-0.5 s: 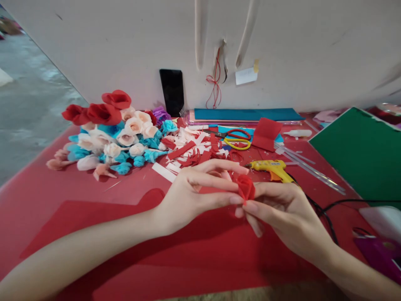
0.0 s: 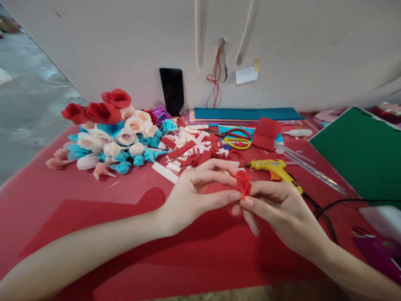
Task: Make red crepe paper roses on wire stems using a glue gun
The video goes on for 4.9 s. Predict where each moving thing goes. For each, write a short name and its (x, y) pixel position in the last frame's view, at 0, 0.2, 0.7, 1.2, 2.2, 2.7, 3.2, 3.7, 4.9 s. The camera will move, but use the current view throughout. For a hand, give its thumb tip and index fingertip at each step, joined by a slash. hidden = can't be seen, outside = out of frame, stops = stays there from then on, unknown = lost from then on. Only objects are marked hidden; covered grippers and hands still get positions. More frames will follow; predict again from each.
red crepe paper rose on wire stem: (243, 183) (241, 182) (238, 181) (239, 188) (232, 214) (236, 222) (241, 219) (240, 222) (242, 216)
left hand: (241, 196)/(245, 191) (239, 195)/(241, 189) (241, 193)/(239, 191) (242, 201)/(240, 194) (232, 213)/(242, 217) (234, 220)/(246, 220) (235, 223)/(240, 219) (232, 228)/(239, 220) (233, 220)/(239, 222)
right hand: (240, 201)/(241, 216) (237, 200)/(236, 211) (234, 200)/(241, 212) (238, 203)/(240, 209) (248, 218)/(250, 224) (250, 223)/(252, 229) (246, 223)/(247, 225) (249, 225)/(247, 228) (247, 219)/(244, 223)

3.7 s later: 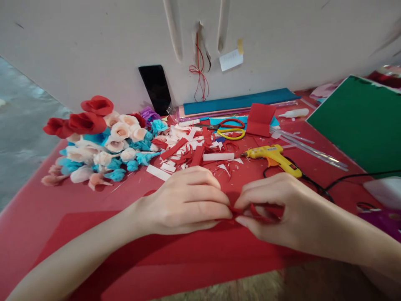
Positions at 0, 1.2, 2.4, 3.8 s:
red crepe paper rose on wire stem: (231, 216) (232, 209) (220, 196) (199, 202)
left hand: (223, 223)/(229, 214) (220, 216)/(228, 216) (214, 197)/(218, 199) (200, 203)/(199, 202)
right hand: (241, 217)/(240, 221) (237, 212)/(236, 216) (275, 163)/(275, 156) unknown

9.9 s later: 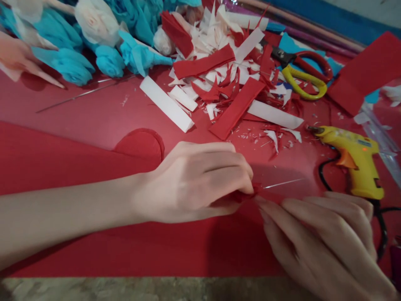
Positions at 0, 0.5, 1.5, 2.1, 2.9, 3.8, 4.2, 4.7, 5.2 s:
red crepe paper rose on wire stem: (246, 193) (253, 193) (260, 198) (260, 198) hidden hidden hidden hidden (271, 228)
left hand: (245, 195)/(248, 194) (244, 191)/(247, 195) (249, 197)/(248, 206) (260, 208)/(292, 195) unknown
right hand: (268, 206)/(255, 214) (269, 205)/(262, 205) (272, 203)/(265, 198) (270, 209)/(269, 201) unknown

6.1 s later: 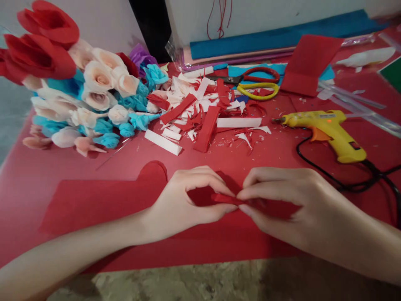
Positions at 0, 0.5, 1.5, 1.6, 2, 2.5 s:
right hand: (245, 202)/(237, 208) (250, 198)/(244, 205) (249, 199)/(243, 201) (250, 199)/(244, 201) (251, 198)/(243, 200) (249, 194)/(242, 198)

